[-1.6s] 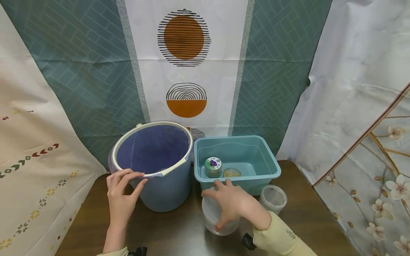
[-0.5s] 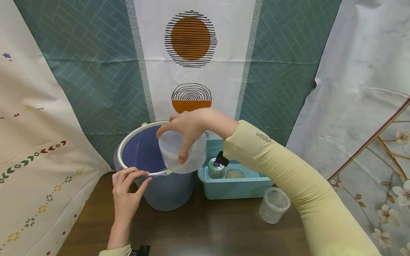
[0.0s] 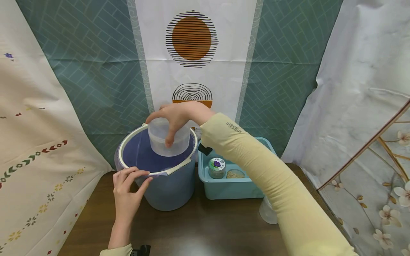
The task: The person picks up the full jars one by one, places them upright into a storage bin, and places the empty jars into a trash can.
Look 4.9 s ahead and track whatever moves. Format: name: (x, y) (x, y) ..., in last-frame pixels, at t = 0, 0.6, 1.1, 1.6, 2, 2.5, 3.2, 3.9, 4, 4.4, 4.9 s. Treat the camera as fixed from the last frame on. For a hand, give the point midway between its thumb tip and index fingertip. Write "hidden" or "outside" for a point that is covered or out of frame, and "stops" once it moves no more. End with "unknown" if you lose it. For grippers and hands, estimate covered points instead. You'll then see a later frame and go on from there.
wide clear plastic jar: (169, 137) (169, 139) (175, 143) (176, 152) (173, 165) hidden hidden hidden hidden hidden hidden
right hand: (153, 135) (154, 135) (161, 140) (161, 137) (160, 136) (165, 137) (194, 140) (224, 152) (227, 155) (239, 164) (252, 175)

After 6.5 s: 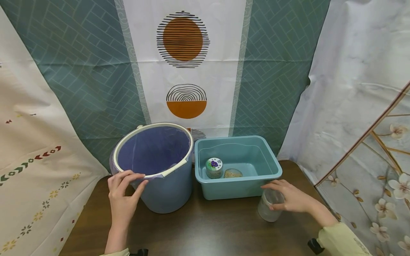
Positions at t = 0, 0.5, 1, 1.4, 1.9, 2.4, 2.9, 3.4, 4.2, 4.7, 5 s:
tall narrow clear plastic jar: (272, 205) (272, 208) (268, 210) (257, 202) (235, 188) (195, 160) (164, 150) (145, 142) (130, 154) (154, 165) (154, 165)
right hand: (263, 199) (267, 204) (260, 205) (249, 197) (224, 180) (183, 153) (148, 142) (130, 137) (116, 152) (113, 148) (123, 145)

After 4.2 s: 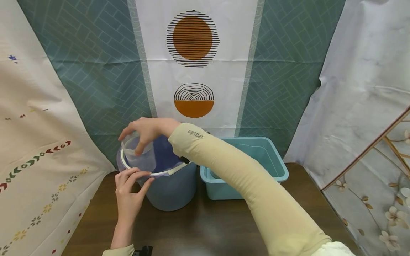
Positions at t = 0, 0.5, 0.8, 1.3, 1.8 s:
tall narrow clear plastic jar: (140, 151) (163, 163) stops
right hand: (124, 149) (121, 146) (131, 143) (145, 138) (163, 133)

